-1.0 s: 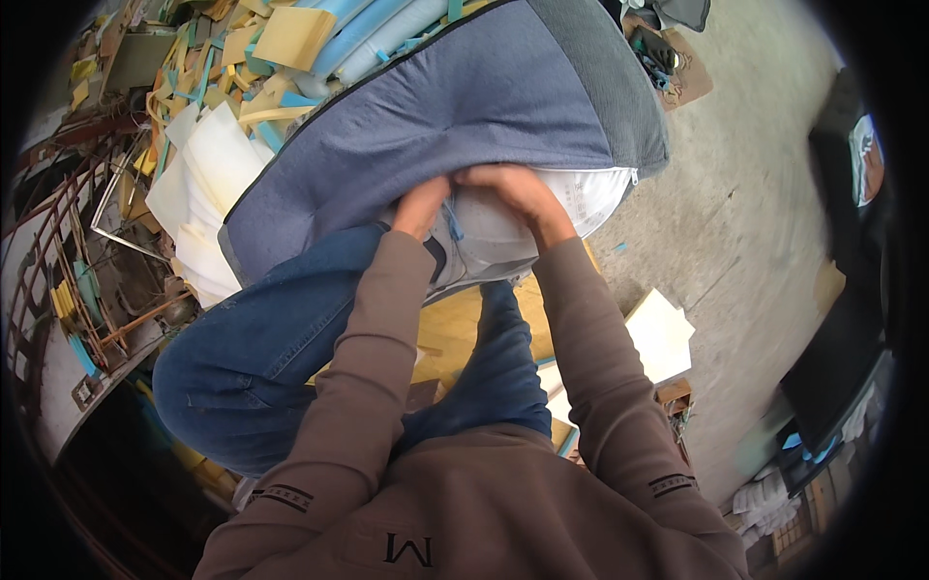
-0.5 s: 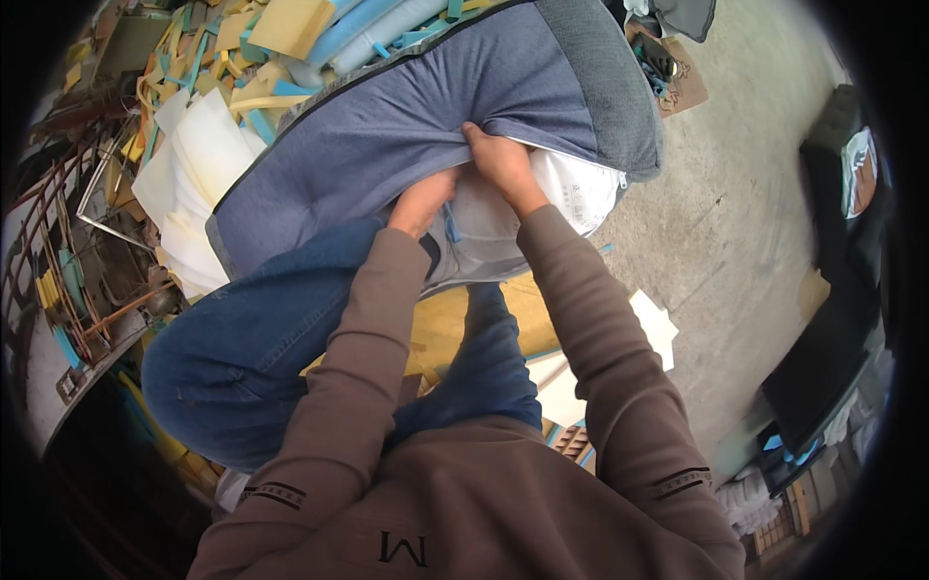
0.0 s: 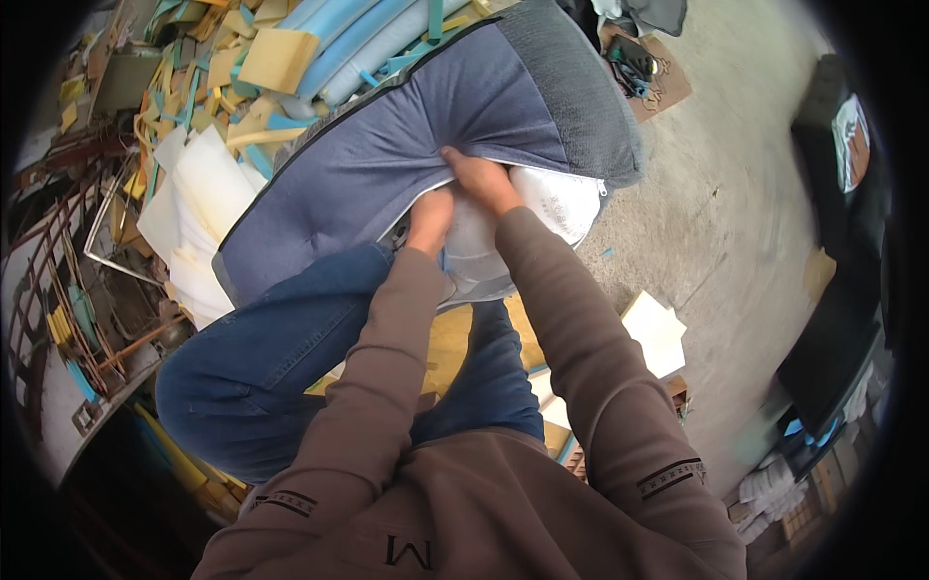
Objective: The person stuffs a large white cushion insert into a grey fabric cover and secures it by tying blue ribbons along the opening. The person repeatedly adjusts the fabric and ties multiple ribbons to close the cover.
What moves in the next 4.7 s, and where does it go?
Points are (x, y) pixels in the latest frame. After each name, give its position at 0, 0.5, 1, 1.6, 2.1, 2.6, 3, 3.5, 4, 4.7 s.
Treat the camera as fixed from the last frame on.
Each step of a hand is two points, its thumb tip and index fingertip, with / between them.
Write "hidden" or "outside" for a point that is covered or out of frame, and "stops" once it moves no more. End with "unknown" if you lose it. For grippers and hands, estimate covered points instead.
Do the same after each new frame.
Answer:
blue ribbon: (444, 258) (434, 228) (433, 228) (416, 216) (435, 238) (440, 234) (442, 218) (444, 218) (445, 215) (442, 205)
left hand: (444, 179)/(453, 188) (426, 186)/(428, 192) (433, 193)/(431, 192) (417, 165)/(418, 156) (428, 163)/(425, 154) stops
right hand: (439, 144)/(455, 143) (446, 178)/(450, 165) (439, 165)/(441, 165) (425, 176)/(428, 165) (427, 194)/(424, 198) (439, 191)/(442, 193) (434, 161)/(436, 147) (445, 173)/(445, 165) (442, 161)/(446, 148) (437, 154)/(444, 138)

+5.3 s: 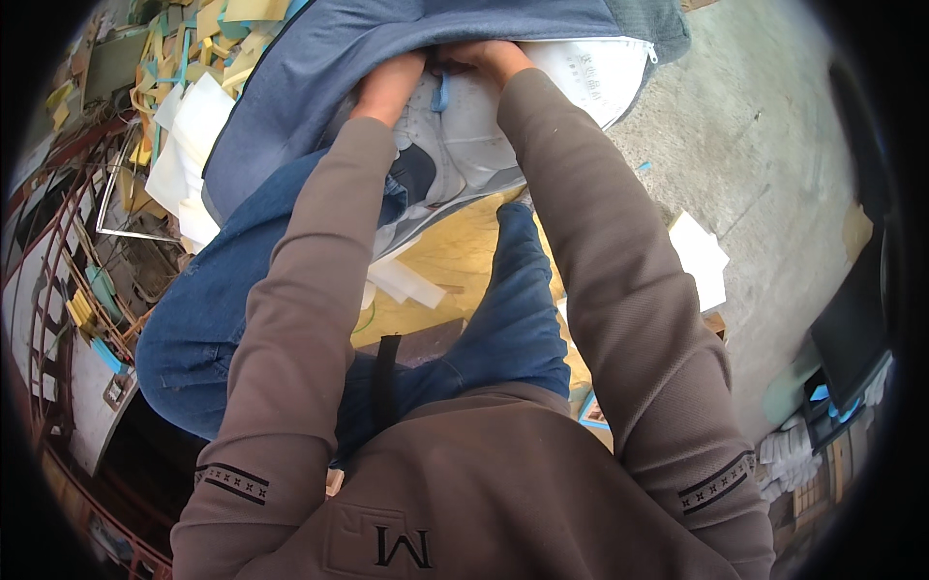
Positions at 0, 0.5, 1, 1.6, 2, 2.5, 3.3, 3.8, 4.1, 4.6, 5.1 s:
blue-grey fabric cushion cover: (430, 20) (424, 16) (418, 21) (416, 27) (420, 23) (421, 22) (419, 26) (413, 27) (410, 27) (404, 26) (402, 28)
blue ribbon: (441, 94) (441, 94) (444, 97) (447, 91) (445, 94) (446, 86) (388, 97) (388, 103) (392, 106) (441, 87) (450, 90)
left hand: (419, 42)/(415, 37) (421, 47)/(420, 44) (414, 47)/(415, 42) (418, 41)/(420, 36) (419, 34)/(419, 29) (423, 46)/(423, 37) (403, 55)/(408, 47) (414, 48)/(417, 44) (424, 52)/(429, 50) (428, 50)/(431, 50) (427, 46)/(426, 42)
right hand: (430, 46)/(426, 35) (436, 48)/(434, 35) (437, 39)/(442, 24) (445, 42)/(447, 30) (445, 53)/(443, 45) (443, 59)/(447, 51) (430, 55)/(430, 47) (435, 50)/(439, 36) (434, 51)/(441, 28) (433, 50)/(434, 46) (453, 30)/(439, 16)

